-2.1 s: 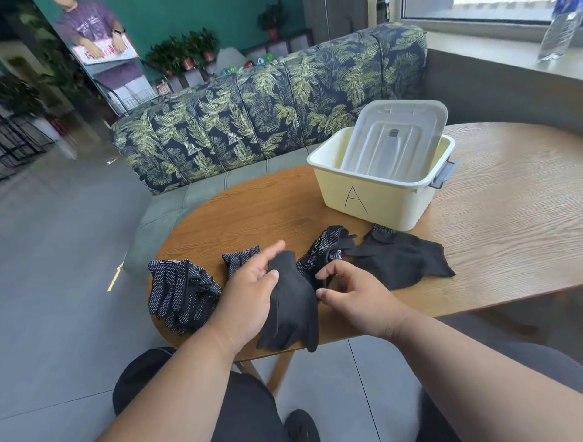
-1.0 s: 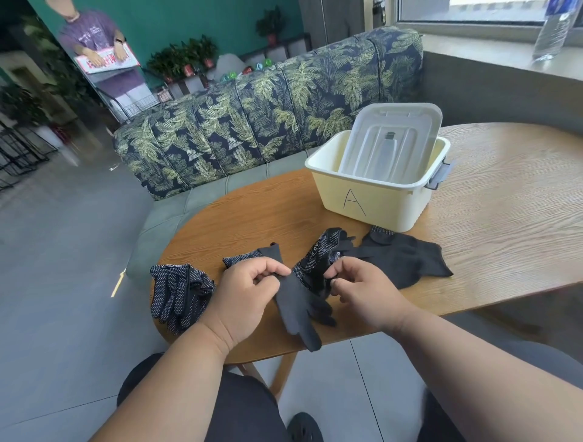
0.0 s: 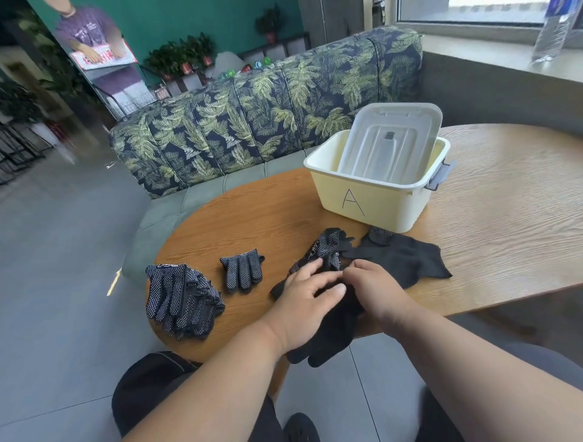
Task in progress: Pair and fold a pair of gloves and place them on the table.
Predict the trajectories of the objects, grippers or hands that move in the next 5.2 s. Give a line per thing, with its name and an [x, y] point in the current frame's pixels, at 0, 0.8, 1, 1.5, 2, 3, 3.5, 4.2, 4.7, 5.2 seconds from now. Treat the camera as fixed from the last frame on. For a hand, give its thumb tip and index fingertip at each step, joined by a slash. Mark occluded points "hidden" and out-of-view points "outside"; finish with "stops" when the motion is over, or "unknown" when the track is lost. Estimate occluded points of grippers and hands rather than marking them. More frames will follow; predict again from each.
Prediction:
black dotted work glove: [332, 328] [324, 315] [324, 315] [345, 303] [333, 344] [332, 319] [337, 314] [336, 312] [339, 313] [342, 326]
black dotted work glove: [324, 332] [236, 256] [244, 272] [332, 321] [315, 314] [304, 314] [307, 310] [305, 313] [309, 312] [310, 318]
left hand: [341, 286]/[347, 270] [212, 235]/[203, 212] [221, 240]/[215, 222] [335, 284]/[326, 264] [273, 277]/[288, 266] [296, 318]/[289, 286] [296, 316]/[280, 283] [288, 278]/[290, 283] [287, 282]/[293, 275] [295, 275]/[291, 268]
right hand: [343, 278]/[345, 280] [345, 278]/[350, 279] [349, 273]/[351, 275] [334, 275]/[336, 278] [331, 273]/[344, 275] [328, 289]/[333, 300] [340, 294]/[351, 304] [336, 288]/[343, 286] [343, 280]/[351, 297] [348, 298]/[364, 307]

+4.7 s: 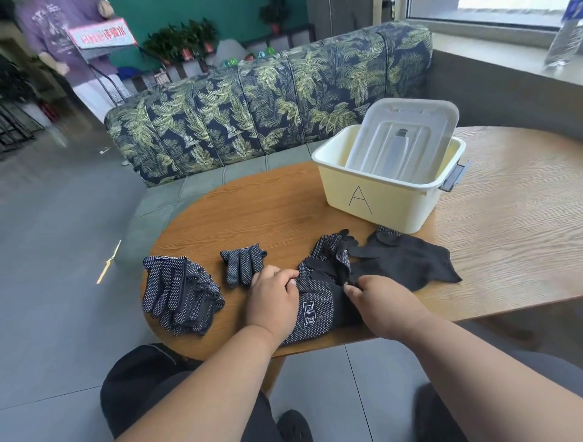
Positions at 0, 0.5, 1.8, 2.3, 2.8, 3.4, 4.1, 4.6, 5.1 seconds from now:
black dotted work glove: [344, 314] [347, 328] [352, 329] [352, 331] [349, 330] [349, 330] [354, 329] [350, 331] [333, 329]
black dotted work glove: [312, 312] [314, 318] [317, 318] [318, 317] [318, 316] [319, 316] [320, 320] stops
black dotted work glove: [316, 265] [316, 265] [290, 236] [284, 245] stops
left hand: [290, 280]/[297, 272] [300, 273]/[295, 265] [322, 257]/[320, 251] [307, 282]/[306, 273] [305, 276]/[307, 280] [306, 278]/[306, 283] [324, 292]/[317, 278] [316, 302]/[320, 293] [317, 315]/[305, 279]
right hand: [351, 280]/[357, 298] [355, 299]/[372, 309] [356, 299]/[369, 306] [350, 291]/[357, 284] [342, 288]/[348, 291] [352, 289]/[342, 294] [346, 288]/[334, 293] [329, 295]/[338, 293] [331, 298]/[324, 284]

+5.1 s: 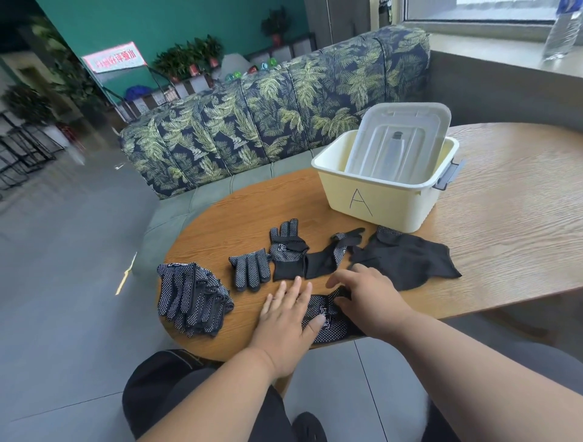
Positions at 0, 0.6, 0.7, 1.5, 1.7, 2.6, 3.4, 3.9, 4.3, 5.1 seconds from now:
black dotted work glove: [337, 326] [306, 322] [305, 322] [314, 317] [313, 317] [317, 314] [340, 327] [340, 322] [320, 307] [315, 312]
black dotted work glove: [328, 319] [305, 318] [304, 319] [313, 313] [311, 313] [315, 312] [333, 320] [334, 315] [320, 307] [315, 312]
left hand: [320, 313]/[309, 280] [302, 344]/[285, 334] [303, 351]/[290, 332] [297, 329]/[295, 324] [296, 337]/[303, 323] [310, 317]/[300, 308] [323, 331]/[329, 304] [332, 336]/[333, 317] [313, 310]/[313, 298] [318, 335]/[293, 284]
right hand: [334, 297]/[327, 284] [312, 319]/[333, 300] [309, 327]/[334, 299] [310, 332]/[335, 300] [312, 327]/[336, 300] [314, 326]/[335, 300] [334, 305]/[339, 275] [335, 303]/[335, 298] [336, 284]/[331, 288] [332, 320]/[316, 294]

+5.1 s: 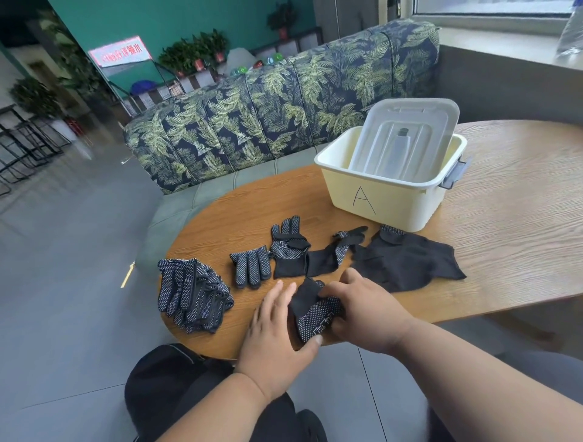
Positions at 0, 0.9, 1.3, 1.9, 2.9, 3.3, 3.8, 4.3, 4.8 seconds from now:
black dotted work glove: [314, 312] [313, 294] [318, 290] [284, 270] [248, 266] stops
black dotted work glove: [314, 312] [313, 293] [318, 288] [284, 268] [248, 265] stops
black dotted work glove: [290, 247] [290, 247] [290, 247] [290, 247] [290, 247] [290, 247] [299, 259] [279, 276] [268, 276]
left hand: [318, 334]/[294, 283] [305, 293]/[311, 282] [309, 298]/[315, 292] [286, 273]/[289, 271] [282, 266]/[283, 266] [312, 275]/[302, 264] [304, 285]/[306, 278] [264, 235]/[263, 247] [250, 240]/[257, 247]
right hand: [332, 320]/[316, 293] [320, 275]/[334, 294] [324, 271]/[322, 279] [318, 273]/[319, 282] [316, 287]/[318, 292] [321, 287]/[323, 293] [352, 268]/[341, 275] [382, 253]/[378, 243] [433, 262]/[439, 243]

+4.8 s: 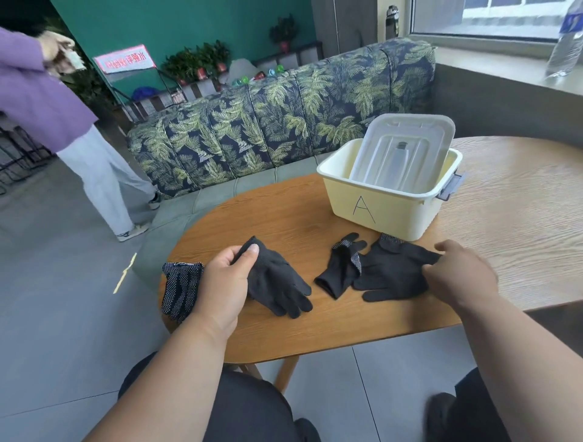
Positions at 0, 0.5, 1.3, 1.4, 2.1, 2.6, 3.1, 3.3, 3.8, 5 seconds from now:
black dotted work glove: [275, 279] [258, 297] [241, 295] [284, 291] [300, 325] [304, 321] [313, 320] [315, 319] [318, 320] [312, 321]
black dotted work glove: [398, 272] [393, 271] [295, 325] [307, 323] [334, 333] stops
left hand: [257, 245]/[262, 252] [253, 256]/[257, 258] [247, 247]/[251, 259] [297, 266]/[296, 282] [274, 305]/[274, 292] [277, 294]/[275, 295] [312, 327]/[304, 293] [313, 333]/[305, 295] [315, 328]/[303, 295] [313, 296]/[309, 286]
right hand: [431, 270]/[436, 252] [428, 264]/[430, 264] [323, 295]/[325, 303] [333, 297]/[342, 302] [340, 299]/[350, 304] [347, 307]/[353, 307] [334, 324]/[335, 302] [351, 318]/[338, 306] [331, 319]/[328, 301] [328, 313]/[324, 296]

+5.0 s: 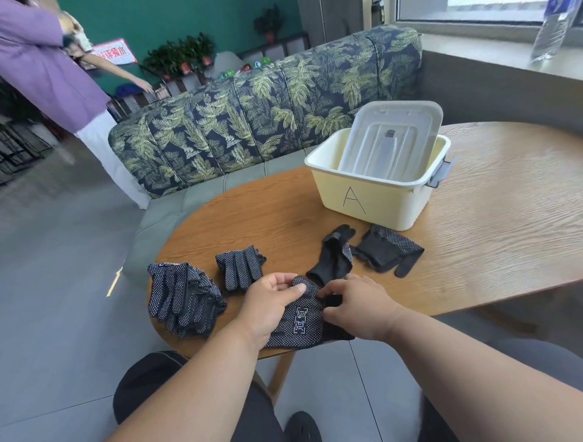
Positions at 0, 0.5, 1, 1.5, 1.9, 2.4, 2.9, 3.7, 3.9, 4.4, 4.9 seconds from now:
black dotted work glove: [302, 317] [311, 324] [298, 321] [289, 320] [288, 321] [290, 320] [292, 317] [293, 316] [294, 317] [308, 316] [302, 313]
black dotted work glove: [330, 329] [332, 328] [320, 330] [293, 325] [291, 324] [292, 324] [294, 321] [295, 320] [296, 321] [313, 321] [315, 319]
left hand: [304, 291]/[299, 282] [307, 304]/[310, 295] [278, 321]/[267, 317] [270, 336]/[251, 346] [277, 342]/[264, 331] [271, 341]/[280, 332] [282, 326]/[280, 326] [285, 320]/[275, 320] [289, 319]/[274, 317] [296, 323]/[300, 305] [323, 343]/[312, 320]
right hand: [320, 307]/[316, 291] [324, 292]/[323, 301] [317, 309]/[316, 283] [310, 313]/[314, 309] [296, 327]/[316, 309] [299, 327]/[315, 307] [288, 334]/[317, 307] [287, 334]/[317, 309] [304, 311]/[317, 306] [322, 305]/[332, 292] [318, 301]/[311, 285]

